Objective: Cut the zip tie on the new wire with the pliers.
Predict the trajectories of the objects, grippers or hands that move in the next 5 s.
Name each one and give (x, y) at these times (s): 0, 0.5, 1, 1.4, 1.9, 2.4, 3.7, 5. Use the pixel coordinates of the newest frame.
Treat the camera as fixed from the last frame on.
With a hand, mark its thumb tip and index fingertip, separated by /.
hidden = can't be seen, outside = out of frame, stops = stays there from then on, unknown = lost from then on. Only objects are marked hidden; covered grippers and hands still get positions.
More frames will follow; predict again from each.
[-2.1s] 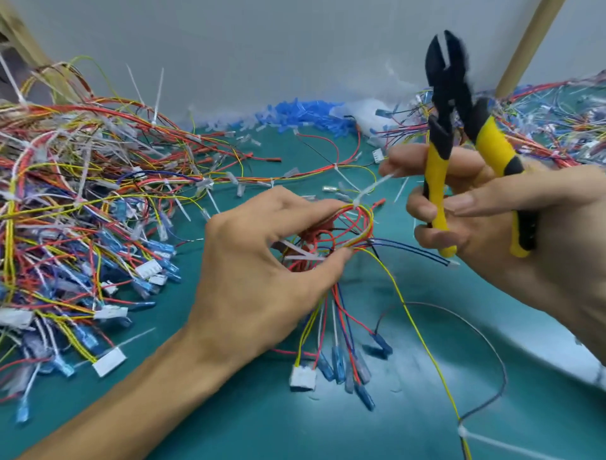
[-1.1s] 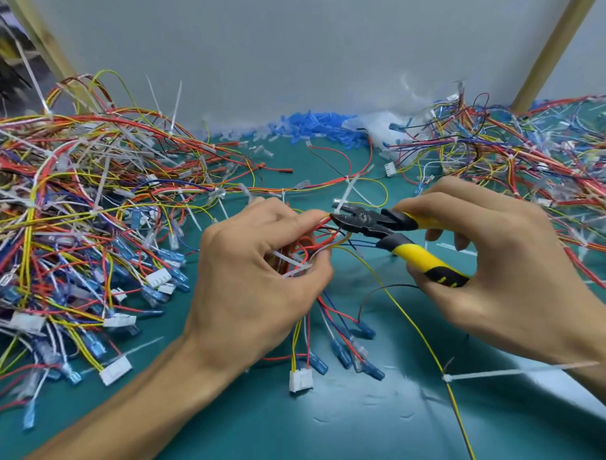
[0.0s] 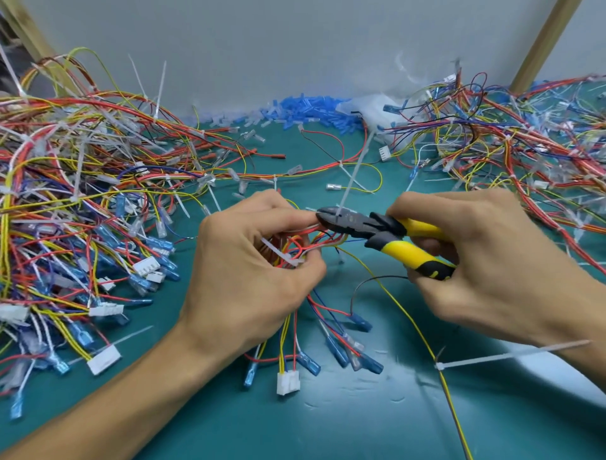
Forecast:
yellow and black cutting pliers: (390, 235) (392, 235) (408, 230) (399, 223) (396, 220) (389, 228) (399, 231) (396, 230)
left hand: (315, 247)/(334, 216) (315, 251)/(328, 233) (337, 243)/(332, 213) (326, 237)/(329, 206) (311, 236)/(319, 207) (311, 237)/(318, 208) (316, 236)/(330, 212) (316, 235)/(339, 218)
right hand: (415, 273)/(401, 251) (421, 290)/(411, 265) (386, 324)/(325, 301) (419, 265)/(403, 241) (414, 255)/(381, 208) (410, 263)/(425, 240) (413, 264)/(436, 244) (421, 268)/(428, 242)

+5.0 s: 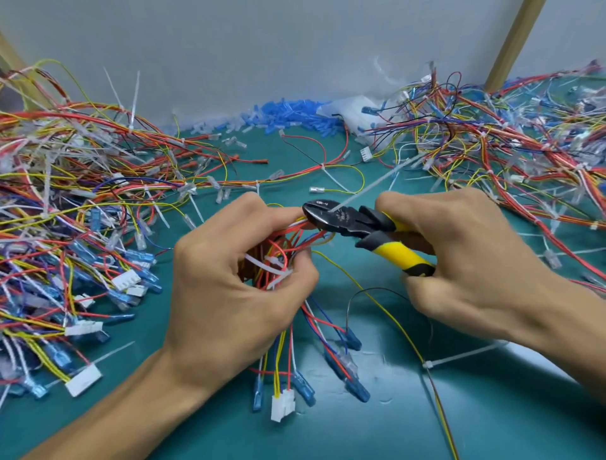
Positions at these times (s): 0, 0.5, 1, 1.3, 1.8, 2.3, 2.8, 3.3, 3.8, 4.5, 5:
yellow and black cutting pliers: (377, 231) (373, 232) (376, 238) (372, 234) (376, 230) (380, 235) (387, 210) (395, 205) (394, 203) (378, 229) (437, 160)
multicolored wire harness with zip ties: (289, 280) (292, 281) (289, 283) (291, 281) (288, 281) (288, 283) (285, 270) (276, 255) (292, 242) (321, 254) (333, 230)
left hand: (296, 240)/(318, 222) (298, 249)/(309, 236) (300, 249)/(314, 228) (303, 249)/(316, 228) (300, 244)/(308, 225) (301, 247)/(309, 229) (299, 236)/(308, 216) (280, 214)/(283, 205) (242, 191)/(287, 193) (270, 213)/(309, 209) (278, 244)/(278, 151)
right hand: (404, 268)/(407, 242) (410, 275)/(392, 236) (392, 269)/(414, 255) (390, 264)/(408, 245) (418, 271)/(395, 234) (423, 269)/(416, 239) (409, 250)/(411, 228) (387, 261)/(381, 236) (372, 239)/(386, 233) (372, 272)/(348, 244) (428, 227)/(369, 200)

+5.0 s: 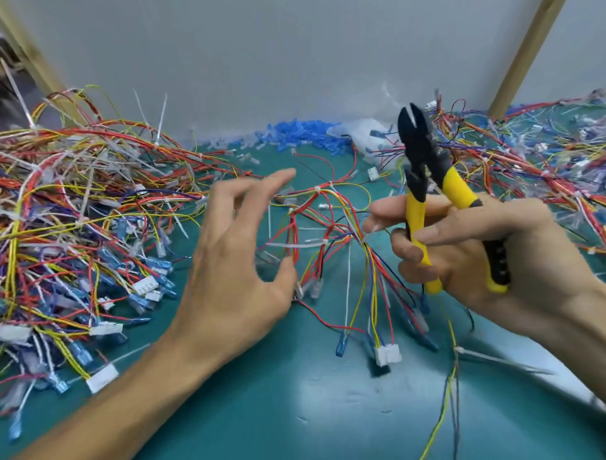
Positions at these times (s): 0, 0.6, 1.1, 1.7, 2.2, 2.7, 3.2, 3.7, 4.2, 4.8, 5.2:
yellow and black cutting pliers: (437, 188) (413, 213) (389, 233) (381, 255) (379, 254) (379, 265) (376, 263) (376, 261) (379, 266) stops
multicolored wire harness with zip ties: (341, 247) (331, 270) (309, 264) (318, 266) (316, 268) (325, 273) stops
left hand: (289, 257)/(293, 172) (327, 262)/(327, 233) (289, 228)/(292, 221) (303, 235)/(303, 228) (312, 242)/(302, 234) (317, 246)/(309, 238) (314, 244)/(307, 235) (311, 241)/(302, 232) (314, 243)/(305, 234) stops
right hand: (429, 248)/(375, 221) (398, 264)/(375, 235) (409, 274)/(389, 245) (392, 280)/(410, 273) (398, 289)/(399, 279) (404, 298)/(401, 287) (401, 297)/(401, 281) (403, 292)/(397, 275) (410, 314)/(401, 292) (409, 300)/(398, 283) (413, 306)/(405, 290)

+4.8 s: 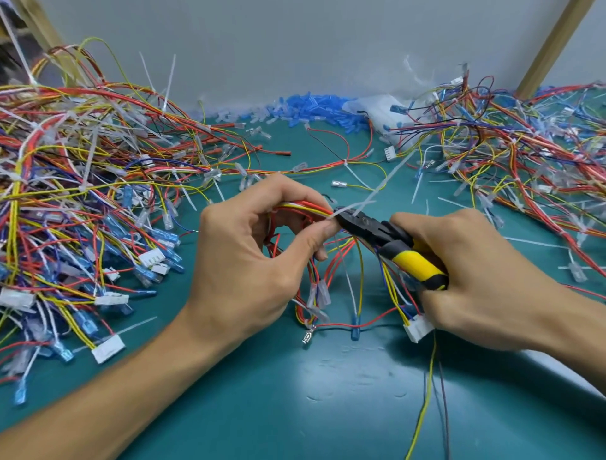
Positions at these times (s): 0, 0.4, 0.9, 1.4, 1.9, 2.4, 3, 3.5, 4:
yellow and black cutting pliers: (398, 247) (397, 249) (418, 213) (397, 236) (416, 218) (423, 208) (400, 229) (404, 225) (418, 238)
multicolored wire harness with zip ties: (338, 248) (343, 249) (342, 247) (338, 250) (358, 255) (374, 226) (353, 245) (351, 252) (362, 264)
left hand: (330, 220)/(324, 213) (332, 221)/(324, 213) (335, 218)/(320, 208) (335, 228)/(325, 206) (356, 254)/(352, 200) (357, 242)/(343, 199) (303, 201)/(316, 212) (303, 202)/(310, 221) (348, 222)/(356, 183)
right hand: (429, 284)/(419, 266) (433, 290)/(426, 273) (432, 261)/(425, 244) (418, 265)/(411, 244) (429, 283)/(403, 245) (431, 260)/(421, 233) (424, 264)/(409, 237) (428, 250)/(408, 229) (444, 302)/(427, 271)

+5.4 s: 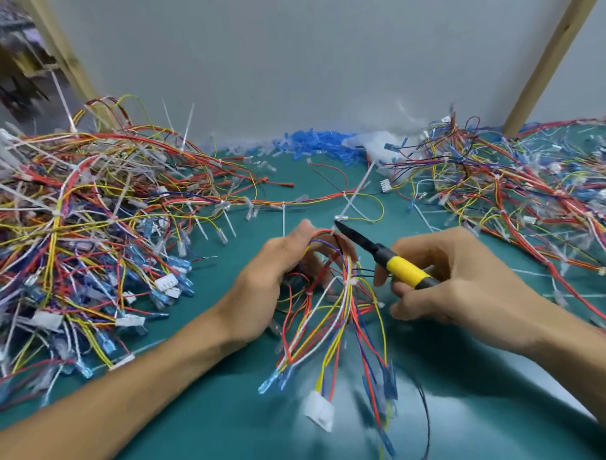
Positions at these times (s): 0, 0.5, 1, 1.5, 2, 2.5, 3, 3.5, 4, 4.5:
yellow and black cutting pliers: (391, 260) (394, 258) (402, 252) (385, 268) (386, 270) (384, 272) (383, 279) (381, 271) (379, 275) (378, 267)
multicolored wire harness with zip ties: (336, 299) (344, 297) (331, 305) (339, 321) (340, 314) (338, 310) (339, 316) (342, 314) (340, 315) (340, 310)
left hand: (310, 223)/(350, 262) (315, 232)/(341, 244) (311, 232)/(327, 250) (325, 244)/(337, 265) (314, 240)/(327, 262) (312, 239)/(323, 260) (313, 242)/(325, 263) (312, 246)/(322, 271) (314, 245)/(324, 270) (312, 242)/(322, 264)
right hand: (391, 314)/(378, 288) (393, 304)/(382, 274) (412, 295)/(397, 264) (394, 307)/(384, 283) (397, 311)/(382, 280) (384, 295)/(403, 286) (412, 312)/(409, 296) (406, 297)/(401, 278) (411, 312)/(406, 291) (391, 295)/(391, 273)

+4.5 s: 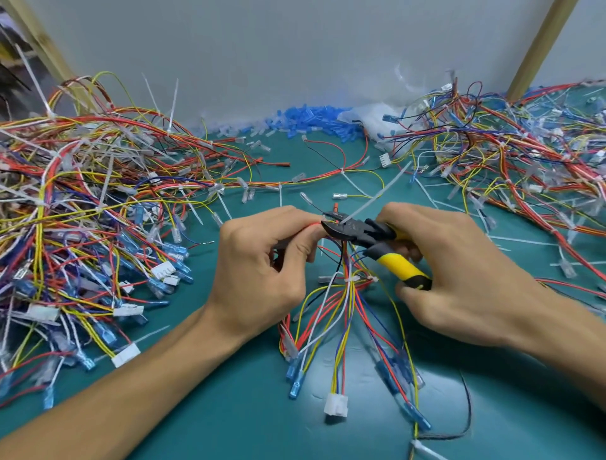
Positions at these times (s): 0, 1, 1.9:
right hand: (396, 272)/(395, 249) (404, 267)/(398, 262) (409, 274)/(408, 269)

